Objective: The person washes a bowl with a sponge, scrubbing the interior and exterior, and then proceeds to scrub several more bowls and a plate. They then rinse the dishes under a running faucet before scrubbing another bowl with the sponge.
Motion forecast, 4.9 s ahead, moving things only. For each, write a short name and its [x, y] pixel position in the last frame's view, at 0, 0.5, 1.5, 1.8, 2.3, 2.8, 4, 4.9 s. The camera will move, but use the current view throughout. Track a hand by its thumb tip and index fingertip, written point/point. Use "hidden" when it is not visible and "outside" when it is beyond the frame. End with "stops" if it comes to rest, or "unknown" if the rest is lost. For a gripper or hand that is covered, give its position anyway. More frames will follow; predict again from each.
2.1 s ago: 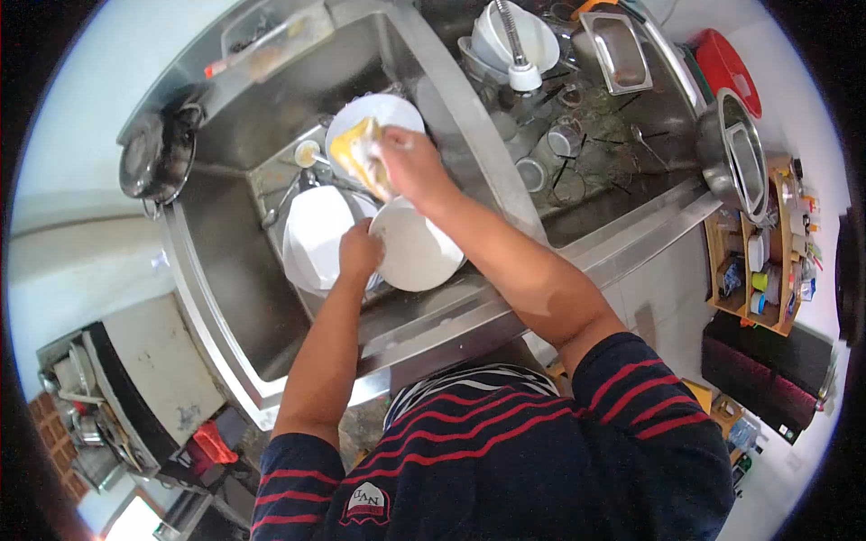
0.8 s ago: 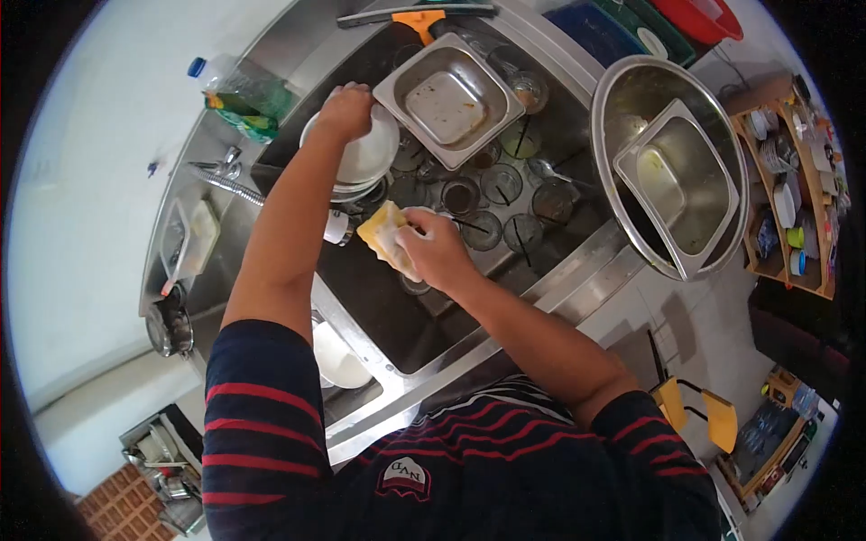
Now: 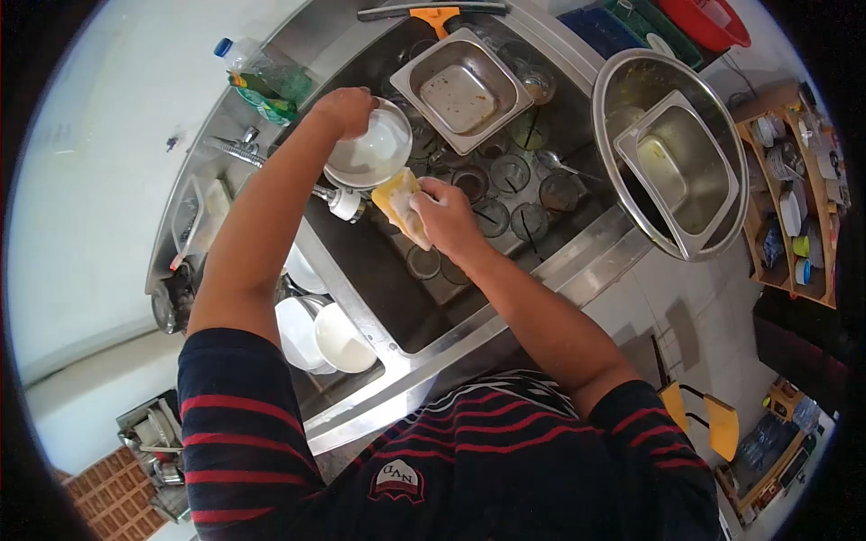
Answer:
yellow soapy sponge: [401, 204] [404, 200] [282, 306] [262, 354] [252, 350] [246, 344] [266, 348] [257, 350]
white bowl with rooster pattern: [369, 142] [367, 140] [281, 301] [264, 327] [270, 337] [274, 340] [261, 330] [276, 330]
left hand: [358, 114]/[373, 103] [345, 114]/[364, 94] [238, 323]/[258, 300] [233, 347]/[248, 327] [233, 346]/[251, 326] [234, 347]/[250, 329] [234, 346]/[240, 327] [237, 342]/[251, 321]
right hand: [412, 195]/[404, 192] [414, 189]/[409, 185] [289, 310]/[283, 288] [264, 357]/[265, 343] [261, 358]/[250, 349] [258, 350]/[247, 342] [272, 351]/[269, 337] [261, 354]/[253, 340]

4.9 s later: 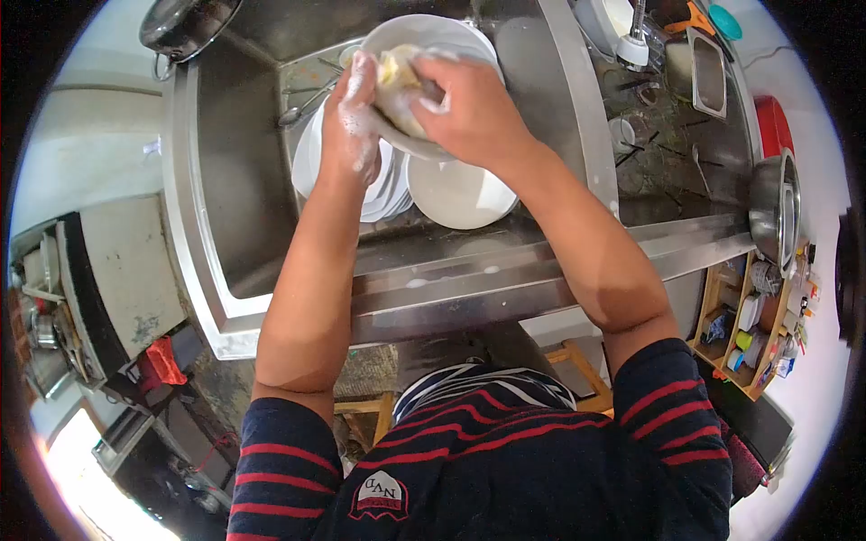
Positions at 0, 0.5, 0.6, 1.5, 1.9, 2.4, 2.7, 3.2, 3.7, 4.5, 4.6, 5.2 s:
yellow soapy sponge: [399, 85] [438, 68] [429, 113] [423, 72] [431, 57] [430, 47] [420, 38] [410, 77] [422, 62] [436, 97] [402, 103] [407, 110]
white bowl with rooster pattern: [426, 89] [430, 89] [422, 88] [390, 80] [388, 48] [438, 92] [448, 113] [437, 92] [437, 97] [416, 89] [432, 94] [432, 93]
left hand: [362, 50]/[384, 52] [367, 49]/[390, 53] [358, 53]/[377, 53] [327, 52]/[349, 54] [408, 66]/[367, 35] [404, 99]/[407, 78] [412, 116]/[417, 93] [380, 55]/[390, 59] [380, 50]/[404, 59] [357, 48]/[377, 54] [365, 51]/[389, 59] [368, 50]/[388, 60]
right hand: [408, 96]/[406, 66] [447, 77]/[451, 52] [449, 119]/[454, 97] [437, 88]/[438, 58] [438, 61]/[443, 40] [437, 73]/[438, 39] [444, 54]/[445, 6] [417, 109]/[409, 71] [423, 92]/[420, 62] [449, 111]/[442, 86] [432, 124]/[412, 96] [441, 125]/[428, 107]

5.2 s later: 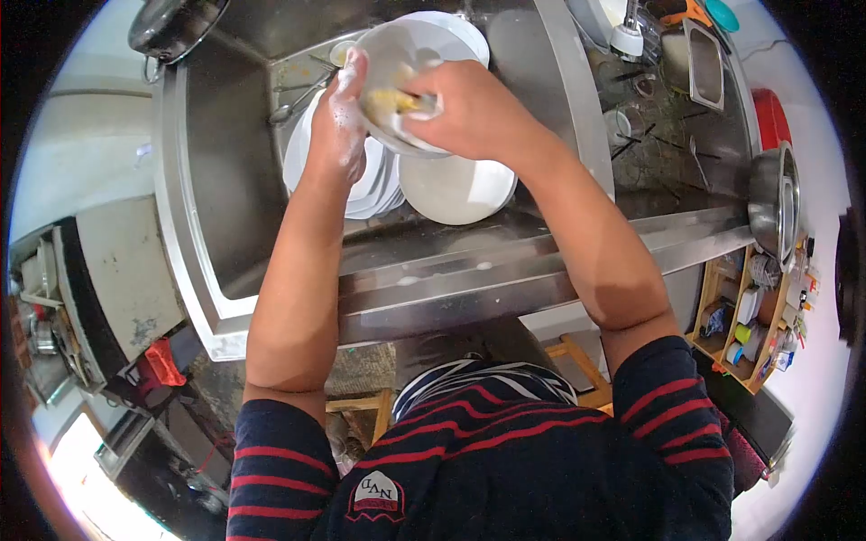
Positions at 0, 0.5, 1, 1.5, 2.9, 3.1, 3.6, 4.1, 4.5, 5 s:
yellow soapy sponge: [394, 104] [391, 105] [418, 49] [388, 108] [441, 142] [443, 123] [390, 116] [396, 128] [495, 56] [429, 20]
white bowl with rooster pattern: [419, 87] [399, 79] [435, 96] [432, 89] [407, 103] [425, 110] [424, 107] [398, 94] [404, 55] [418, 76]
left hand: [351, 45]/[375, 54] [331, 44]/[353, 51] [370, 41]/[397, 53] [330, 47]/[395, 50] [353, 52]/[381, 55] [372, 53]/[398, 66] [364, 48]/[390, 64] [338, 52]/[365, 56] [301, 37]/[342, 35] [405, 76]/[403, 60]
right hand: [429, 119]/[416, 101] [416, 115]/[431, 106] [425, 60]/[440, 35] [399, 131]/[386, 97] [462, 150]/[449, 122] [460, 125]/[464, 109] [428, 139]/[413, 118] [412, 155]/[406, 123] [469, 69]/[438, 49] [419, 50]/[429, 4]

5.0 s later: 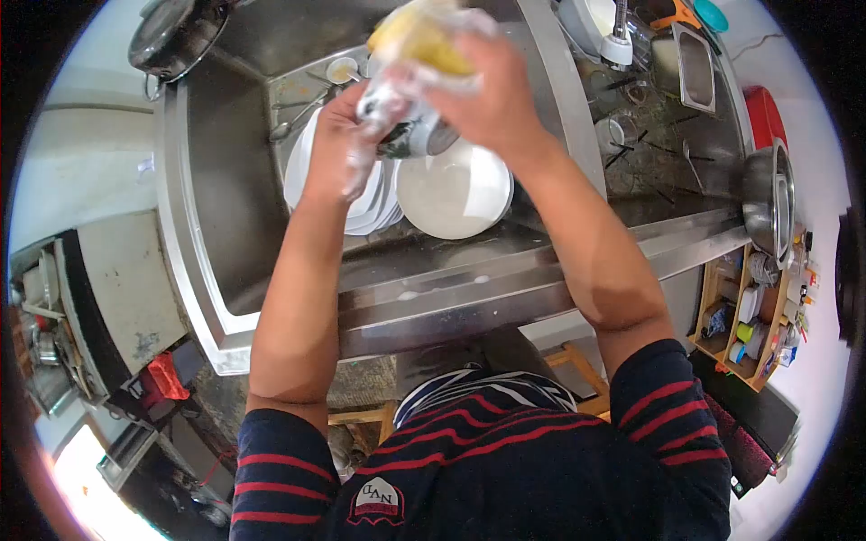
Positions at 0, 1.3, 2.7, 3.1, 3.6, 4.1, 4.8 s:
yellow soapy sponge: [422, 43] [385, 97] [468, 64] [492, 38] [399, 85] [399, 90] [467, 48]
white bowl with rooster pattern: [413, 97] [371, 97] [409, 98] [412, 63] [410, 91] stops
left hand: [401, 97]/[398, 81] [327, 72]/[342, 66] [389, 115]/[388, 86] [379, 122]/[384, 88] [390, 105]/[392, 85] [409, 127]/[410, 103] [381, 104]/[377, 77]
right hand: [413, 74]/[421, 27] [390, 137]/[393, 93] [458, 42]/[444, 44] [510, 15]/[476, 13] [393, 105]/[397, 47] [400, 119]/[401, 53] [466, 36]/[449, 30]

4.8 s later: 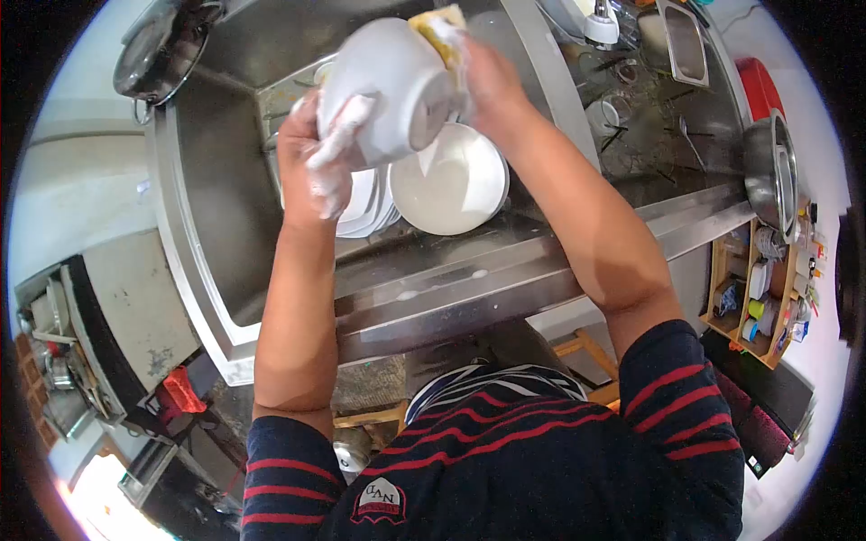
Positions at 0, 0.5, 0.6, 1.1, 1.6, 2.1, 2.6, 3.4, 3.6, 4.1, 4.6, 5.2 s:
yellow soapy sponge: [442, 41] [448, 28] [440, 28] [438, 28] [407, 44] [437, 66] [391, 55] [422, 40] [350, 121] [454, 54] [407, 42] [368, 96]
white bowl with rooster pattern: [386, 92] [409, 104] [409, 103] [408, 101] [395, 105] [361, 73] [379, 102] [402, 108] [396, 98] [379, 72] [393, 100] [372, 95]
left hand: [358, 107]/[352, 80] [394, 115]/[390, 89] [400, 122]/[396, 93] [404, 133]/[407, 104] [390, 118]/[391, 98] [339, 110]/[331, 74] [373, 110]/[368, 82] [405, 120]/[400, 108] [379, 137]/[368, 94] [352, 116]/[350, 80] [405, 132]/[397, 102] [359, 119]/[359, 86]
right hand: [440, 29]/[423, 25] [465, 13]/[443, 11] [448, 21]/[434, 13] [442, 47]/[436, 35] [410, 63]/[406, 22] [443, 35]/[409, 33] [384, 85]/[383, 36] [412, 50]/[410, 18] [354, 158]/[340, 108] [447, 29]/[422, 28] [412, 53]/[396, 21] [373, 106]/[364, 71]

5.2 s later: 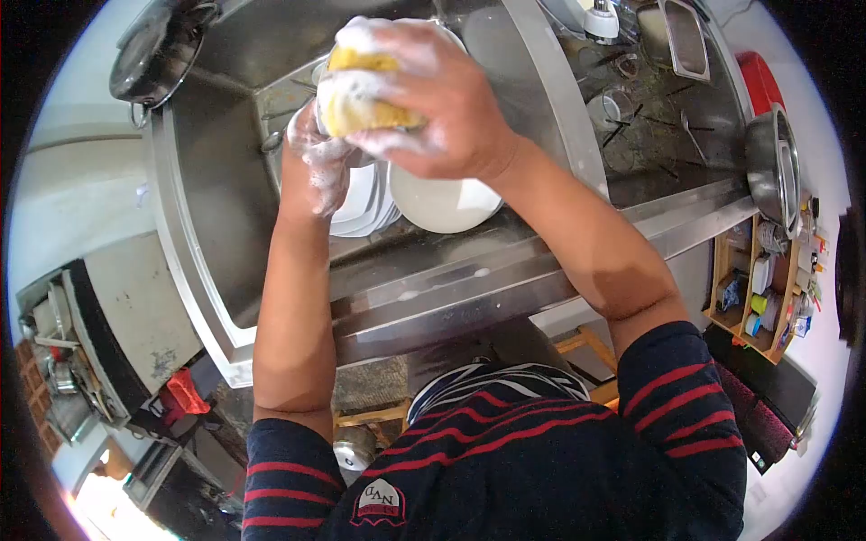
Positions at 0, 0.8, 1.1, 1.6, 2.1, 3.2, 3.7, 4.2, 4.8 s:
yellow soapy sponge: [364, 95] [401, 42] [382, 73] [426, 29] [448, 43] [350, 93] [467, 38] [441, 32] [423, 34]
white bowl with rooster pattern: [369, 94] [342, 90] [339, 91] [385, 94] [381, 85] [340, 106] [452, 159] [446, 173] [443, 175]
left hand: [356, 117]/[355, 84] [316, 86]/[314, 66] [332, 88]/[323, 74] [387, 126]/[382, 96] [370, 130]/[364, 88] [292, 84]/[305, 80] [463, 174]/[446, 159] [444, 227]/[451, 212] [475, 226]/[470, 193]
right hand: [369, 105]/[359, 69] [408, 56]/[395, 20] [379, 99]/[378, 70] [424, 31]/[421, 11] [428, 31]/[412, 34] [367, 127]/[344, 85] [479, 16]/[468, 12] [449, 22]/[456, 25] [430, 24]/[432, 24]

